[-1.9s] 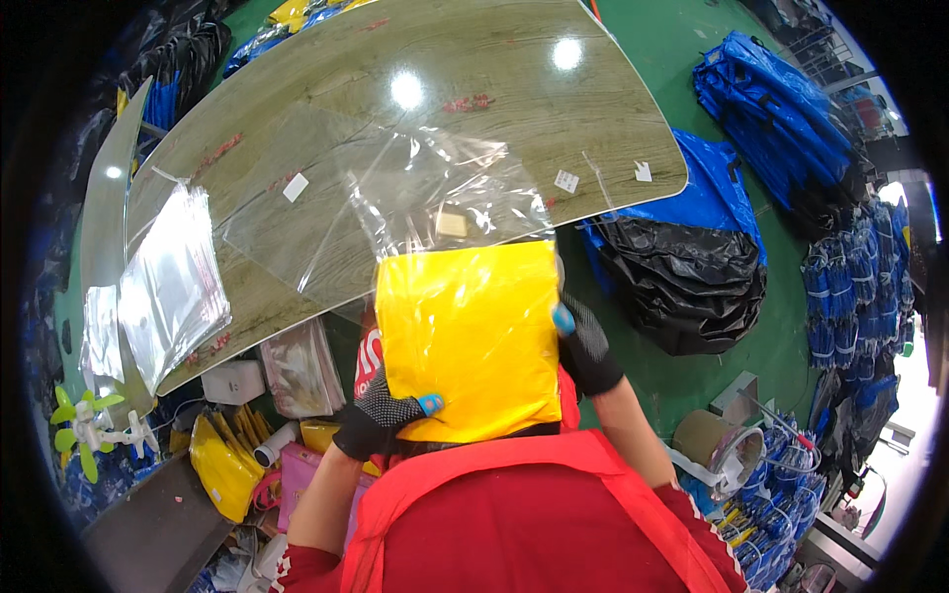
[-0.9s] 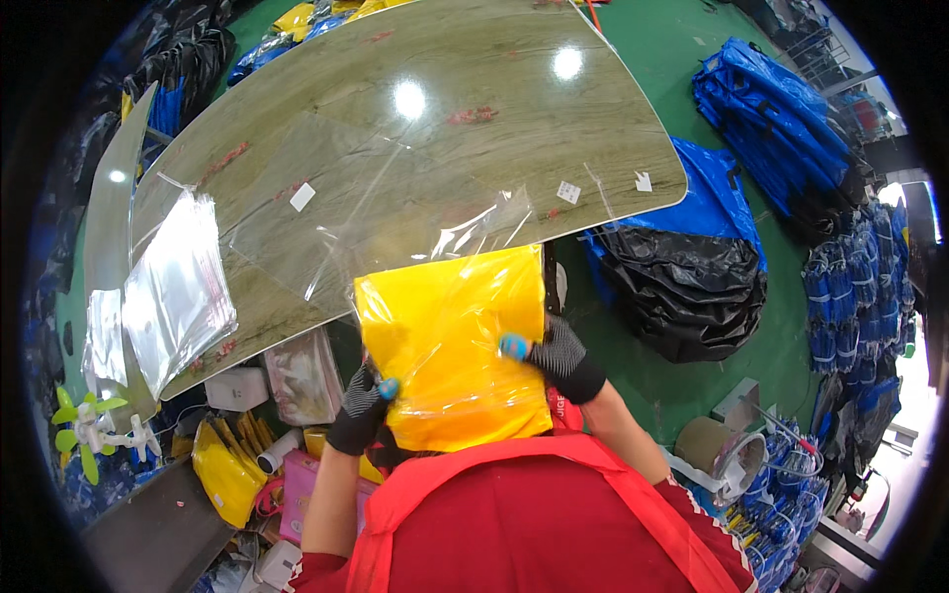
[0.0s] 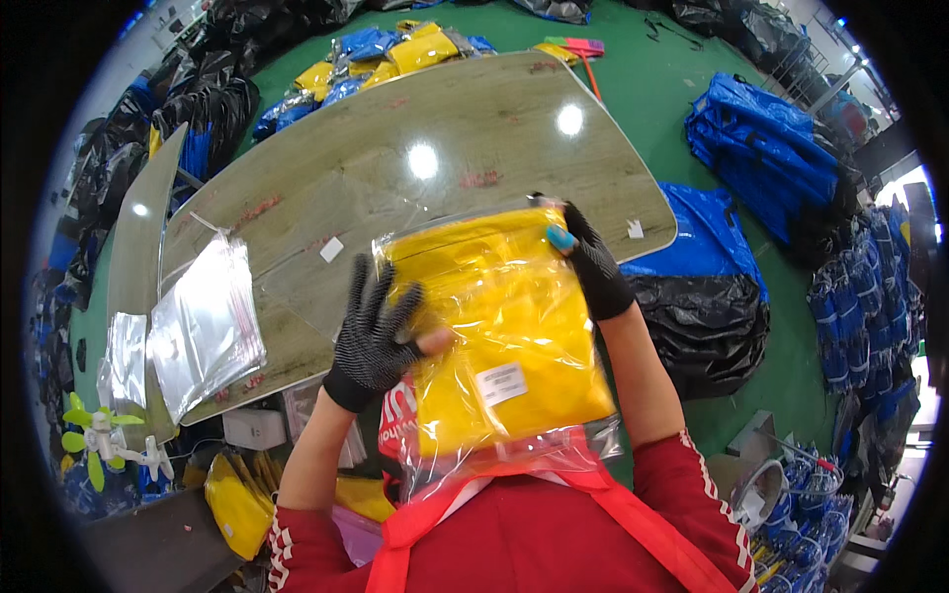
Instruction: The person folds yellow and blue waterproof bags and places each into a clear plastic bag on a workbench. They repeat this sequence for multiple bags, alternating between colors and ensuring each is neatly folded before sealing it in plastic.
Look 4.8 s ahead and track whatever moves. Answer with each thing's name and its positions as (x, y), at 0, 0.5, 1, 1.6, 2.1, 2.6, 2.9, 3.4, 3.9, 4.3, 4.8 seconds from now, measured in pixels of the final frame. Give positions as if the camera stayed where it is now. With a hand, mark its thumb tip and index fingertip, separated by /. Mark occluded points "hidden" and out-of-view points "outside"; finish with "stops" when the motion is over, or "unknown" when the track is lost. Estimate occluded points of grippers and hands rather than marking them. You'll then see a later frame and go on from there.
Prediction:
folded yellow and black bag in clear plastic sleeve: (497, 329) (483, 355) (485, 386) (469, 385) (468, 372) (506, 312) (485, 360) (471, 347) (475, 345) (471, 345) (464, 342)
left hand: (425, 337)/(412, 290) (393, 293)/(409, 289) (402, 253)/(404, 271) (356, 282)/(367, 290) (435, 202)/(452, 186) (464, 224)/(413, 169) (420, 297)/(426, 288) (370, 244)/(391, 228) (339, 215)/(366, 206) (382, 224)/(393, 216) (349, 217)/(366, 215)
right hand: (559, 240)/(541, 221) (556, 267)/(544, 265) (548, 230)/(542, 261) (534, 270)/(533, 260) (500, 203)/(484, 194) (578, 241)/(571, 227) (527, 242)/(519, 248) (519, 223)/(512, 231) (538, 199)/(541, 181) (397, 212)/(390, 201) (613, 99)/(605, 109)

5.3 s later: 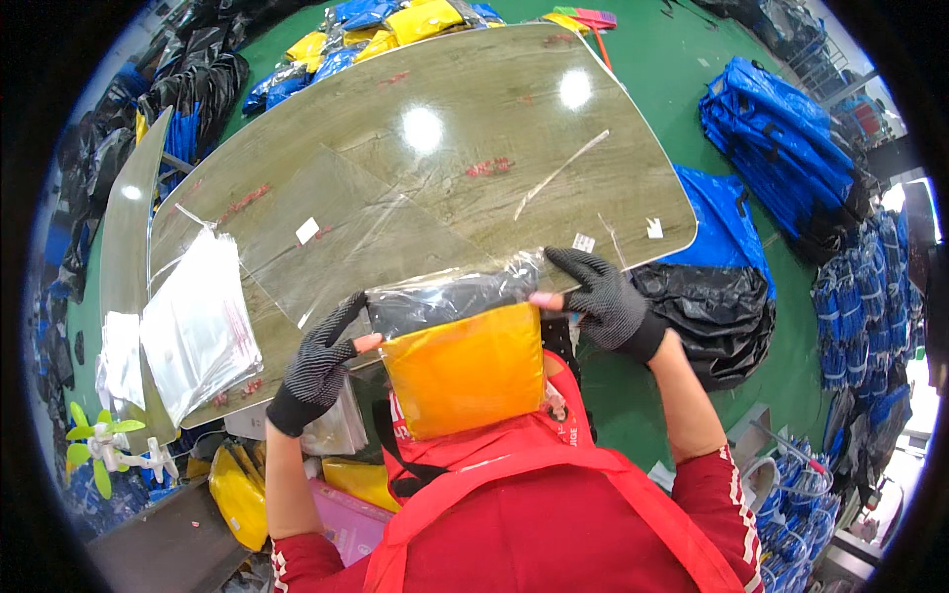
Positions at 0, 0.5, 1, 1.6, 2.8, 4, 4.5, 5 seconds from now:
folded yellow and black bag in clear plastic sleeve: (461, 356) (461, 365) outside outside hidden hidden hidden hidden
blue and black waterproof bag: (707, 273) (707, 273) (699, 270) (698, 270) (787, 219) (444, 248) (432, 236) (448, 239)
left hand: (348, 349)/(356, 332) (359, 352)/(347, 322) (284, 116)/(321, 104) (339, 297)/(357, 276) (392, 137)/(419, 132) (239, 252)/(248, 258) (525, 260)/(547, 222) (554, 268)/(563, 222)
right hand: (575, 303)/(546, 296) (617, 299)/(633, 280) (640, 276)/(649, 266) (642, 270)/(645, 267) (849, 391)/(858, 362) (653, 164)/(655, 157) (634, 242)/(642, 226) (668, 214)/(668, 216)

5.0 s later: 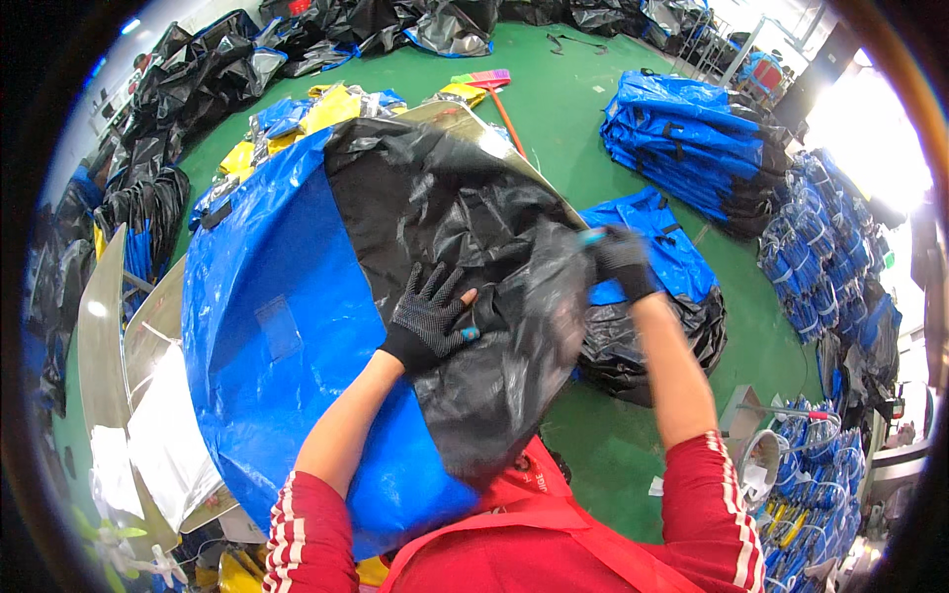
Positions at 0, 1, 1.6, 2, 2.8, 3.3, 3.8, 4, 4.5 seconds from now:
blue and black waterproof bag: (378, 326) (398, 318) (371, 296) (381, 302) (399, 342) (405, 356) (414, 366) (414, 368) (381, 344)
left hand: (478, 329)/(476, 286) (221, 246)/(218, 261) (180, 239)/(178, 237) (306, 256)/(289, 220) (265, 302)/(254, 271) (246, 390)/(250, 368) (333, 316)/(315, 273) (277, 348)/(253, 315) (444, 299)/(445, 261)
right hand: (567, 249)/(569, 250) (498, 212)/(503, 179) (491, 209)/(485, 202) (450, 155)/(452, 129) (458, 245)/(428, 211) (520, 304)/(507, 283) (499, 275)/(510, 224) (539, 246)/(555, 206) (472, 205)/(484, 169)

